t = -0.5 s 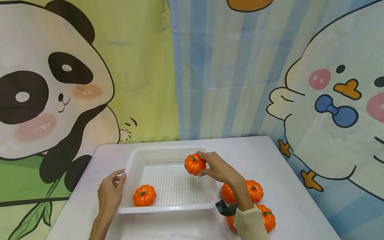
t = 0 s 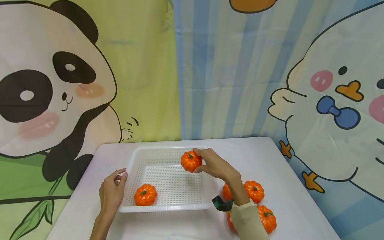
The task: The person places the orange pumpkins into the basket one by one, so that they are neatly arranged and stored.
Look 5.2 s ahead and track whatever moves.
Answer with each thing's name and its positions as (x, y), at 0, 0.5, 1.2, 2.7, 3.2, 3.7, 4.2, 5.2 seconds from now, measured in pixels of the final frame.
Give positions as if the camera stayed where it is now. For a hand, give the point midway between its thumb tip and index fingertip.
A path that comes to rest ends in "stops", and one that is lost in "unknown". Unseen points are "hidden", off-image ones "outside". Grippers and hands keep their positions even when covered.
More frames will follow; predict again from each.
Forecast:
small orange pumpkin: (191, 161) (185, 161) (175, 162) (160, 168) (156, 169) (151, 172) (151, 174) (150, 175)
right hand: (191, 164) (185, 163) (175, 163) (159, 170) (156, 173) (152, 175) (151, 176) (152, 171)

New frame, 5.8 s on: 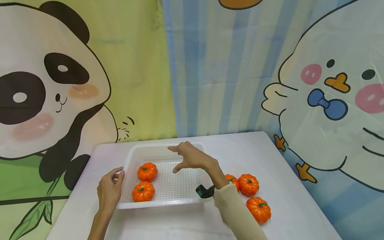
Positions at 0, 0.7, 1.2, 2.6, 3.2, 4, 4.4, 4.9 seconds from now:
right hand: (168, 161) (209, 161) (221, 173) (226, 185) (225, 184) (223, 183) stops

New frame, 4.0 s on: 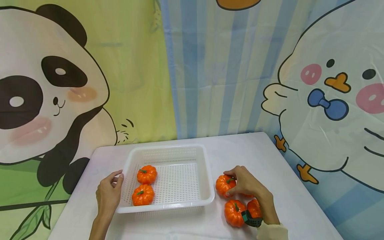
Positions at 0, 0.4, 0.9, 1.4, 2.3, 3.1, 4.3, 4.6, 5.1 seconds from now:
small orange pumpkin: (226, 186) (226, 185) (227, 183) (227, 181) (227, 179) (226, 177) (222, 175) (219, 175) (213, 175)
right hand: (223, 185) (223, 185) (223, 183) (224, 182) (225, 179) (223, 177) (219, 176) (216, 176) (211, 175)

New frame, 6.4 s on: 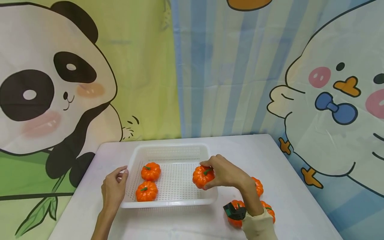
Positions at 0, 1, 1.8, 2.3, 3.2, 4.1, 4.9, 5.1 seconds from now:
small orange pumpkin: (203, 177) (190, 183) (183, 188) (179, 189) (172, 190) (169, 191) stops
right hand: (200, 179) (187, 184) (180, 189) (175, 190) (170, 192) (165, 193) stops

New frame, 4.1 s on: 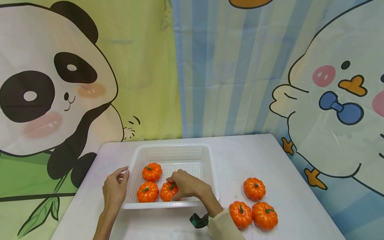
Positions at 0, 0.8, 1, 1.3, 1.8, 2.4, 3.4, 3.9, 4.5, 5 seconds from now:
right hand: (167, 194) (167, 195) (167, 194) (167, 193) (169, 190) (185, 180) (230, 176) (243, 179) (250, 184) (253, 187)

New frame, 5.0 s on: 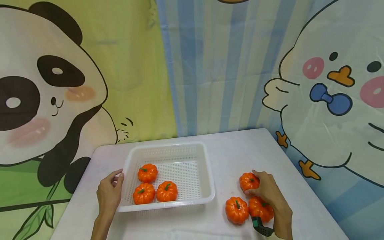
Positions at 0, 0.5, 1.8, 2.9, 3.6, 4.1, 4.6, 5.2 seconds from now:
small orange pumpkin: (250, 183) (249, 182) (243, 179) (238, 176) (235, 175) (232, 174) (229, 173) (225, 172)
right hand: (249, 182) (248, 182) (240, 180) (235, 178) (231, 177) (229, 175) (226, 174) (222, 174)

